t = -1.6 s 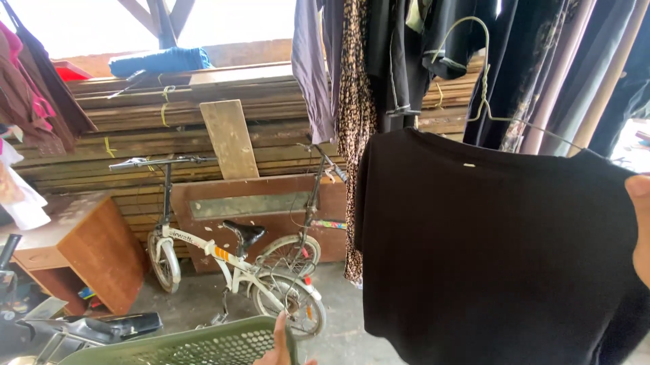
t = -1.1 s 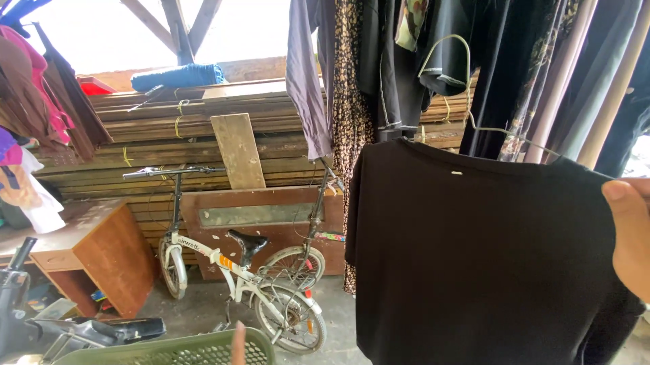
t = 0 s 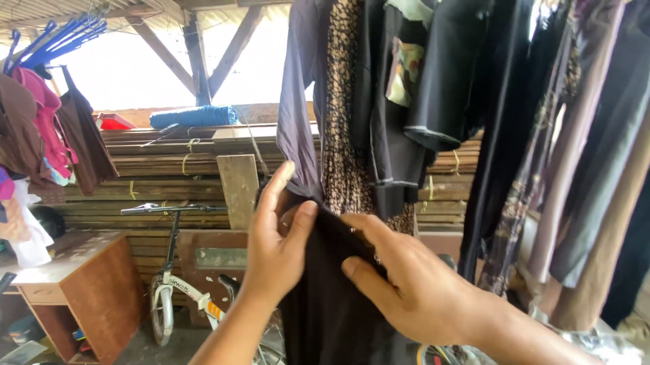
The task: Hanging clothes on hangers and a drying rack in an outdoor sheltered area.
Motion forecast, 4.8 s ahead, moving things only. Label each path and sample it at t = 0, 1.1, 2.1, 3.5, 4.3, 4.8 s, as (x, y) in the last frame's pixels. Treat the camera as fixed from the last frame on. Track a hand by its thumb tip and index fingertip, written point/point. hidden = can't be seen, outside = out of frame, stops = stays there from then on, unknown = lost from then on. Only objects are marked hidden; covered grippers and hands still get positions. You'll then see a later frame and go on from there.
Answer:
black T-shirt on a wire hanger: (330, 284) (258, 139) (338, 111) (337, 96) (331, 104) (315, 69)
left hand: (311, 203)/(282, 162) (259, 236)/(249, 203) (292, 212)/(294, 195) (313, 156)/(301, 108) (304, 164)/(290, 118) (305, 164)/(281, 114)
right hand: (353, 260)/(349, 217) (262, 64)/(263, 68) outside/(343, 5) outside (304, 23)/(329, 18) (356, 93)/(360, 37)

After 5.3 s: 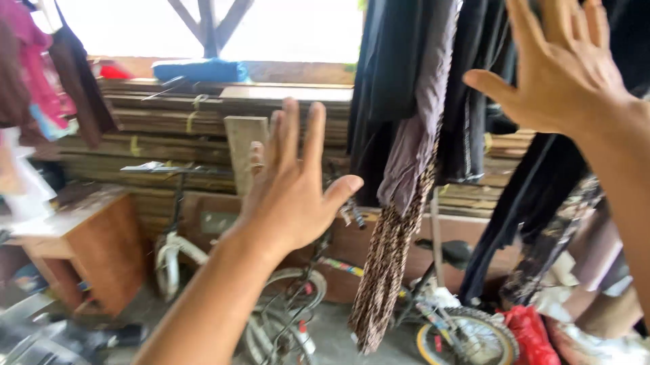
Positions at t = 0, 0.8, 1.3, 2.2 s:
left hand: (356, 178)/(316, 102) (384, 196)/(315, 148) (460, 333)/(412, 272) (530, 354)/(493, 292)
right hand: (472, 80)/outside (421, 57)/outside (375, 161)/(389, 85) outside

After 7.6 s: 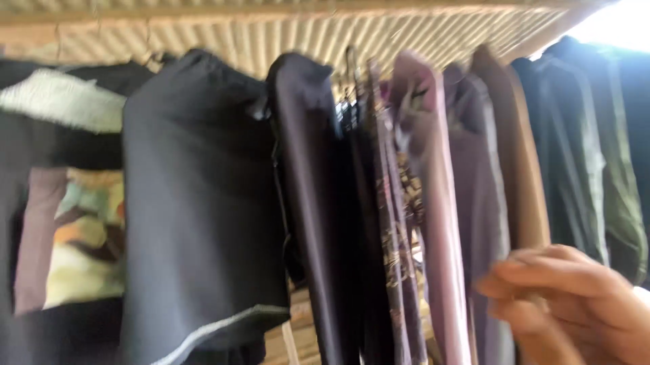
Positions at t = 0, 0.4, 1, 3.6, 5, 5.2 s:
right hand: (514, 287)/(511, 259) outside outside outside outside outside

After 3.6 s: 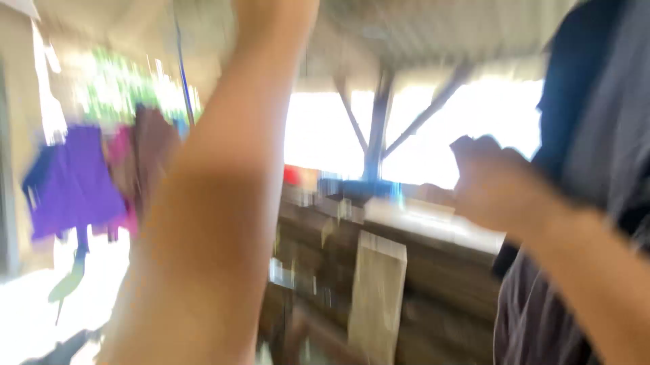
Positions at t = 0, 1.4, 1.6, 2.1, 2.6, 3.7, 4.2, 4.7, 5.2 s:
bare wire hanger: hidden (334, 258) outside outside outside outside outside outside outside
left hand: outside outside/(319, 348) outside unknown
right hand: (433, 169)/(484, 113) (328, 279)/(326, 227) outside outside outside unknown

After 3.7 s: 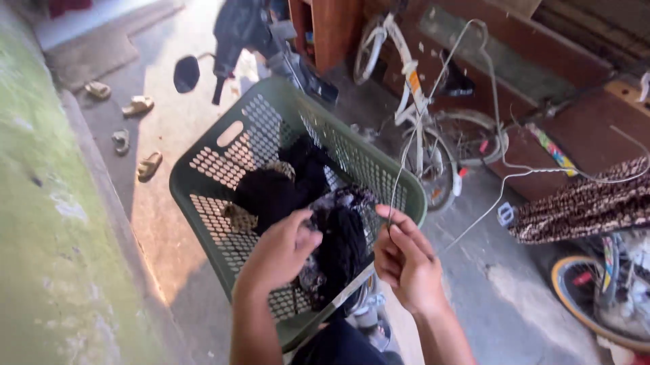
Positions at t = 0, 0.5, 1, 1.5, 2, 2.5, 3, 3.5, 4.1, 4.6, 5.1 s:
bare wire hanger: (467, 152) (485, 190) (485, 200) (484, 190) (476, 191) (476, 188) (478, 193) (454, 176) (416, 159) (426, 147) (628, 225)
crumpled black garment: (343, 248) (343, 248) (343, 248) (343, 248) (343, 248) (343, 248) (338, 244) (340, 250) (309, 172) (357, 188) (436, 217)
left hand: (317, 238)/(310, 215) (355, 273)/(345, 252) (362, 271)/(352, 244) (376, 279)/(362, 244) (371, 271)/(362, 242) (371, 269)/(365, 244) (346, 260)/(348, 246) (343, 239)/(345, 242) (306, 180)/(309, 166) (348, 187)/(355, 169) (399, 206)/(410, 180)
right hand: (396, 232)/(379, 214) (396, 240)/(393, 222) (391, 244)/(391, 226) (396, 244)/(394, 225) (398, 243)/(393, 227) (403, 241)/(396, 224) (404, 244)/(396, 227) (388, 234)/(381, 219) (340, 224)/(346, 215) (371, 215)/(376, 205) (460, 223)/(455, 200)

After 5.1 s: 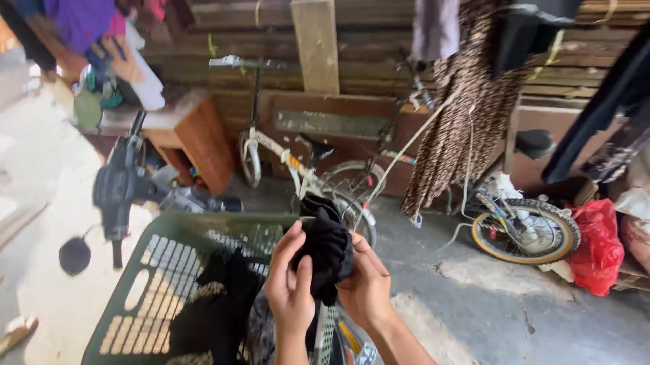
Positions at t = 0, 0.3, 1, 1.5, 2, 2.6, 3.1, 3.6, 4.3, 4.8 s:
bare wire hanger: (432, 193) (588, 198) (614, 196) outside outside outside outside (618, 280) outside outside
crumpled black garment: (325, 253) (425, 261) (487, 298) (512, 281) (622, 297) (612, 313) (549, 335) (504, 309) (540, 349) (558, 344)
left hand: (302, 259)/(300, 236) (328, 260)/(313, 247) (397, 295)/(378, 278) (444, 259)/(409, 227) (611, 313)/(588, 267) (587, 359)/(568, 297) (506, 317)/(504, 311) (465, 289)/(477, 286) (474, 315)/(470, 295) outside/(541, 325)
right hand: (352, 245)/(340, 232) (488, 248)/(468, 218) (541, 257)/(531, 243) (585, 258)/(583, 245) outside (631, 305)/(631, 295) (605, 326)/(595, 314) (545, 338)/(544, 333) (604, 354)/(610, 346) (557, 346)/(567, 339)

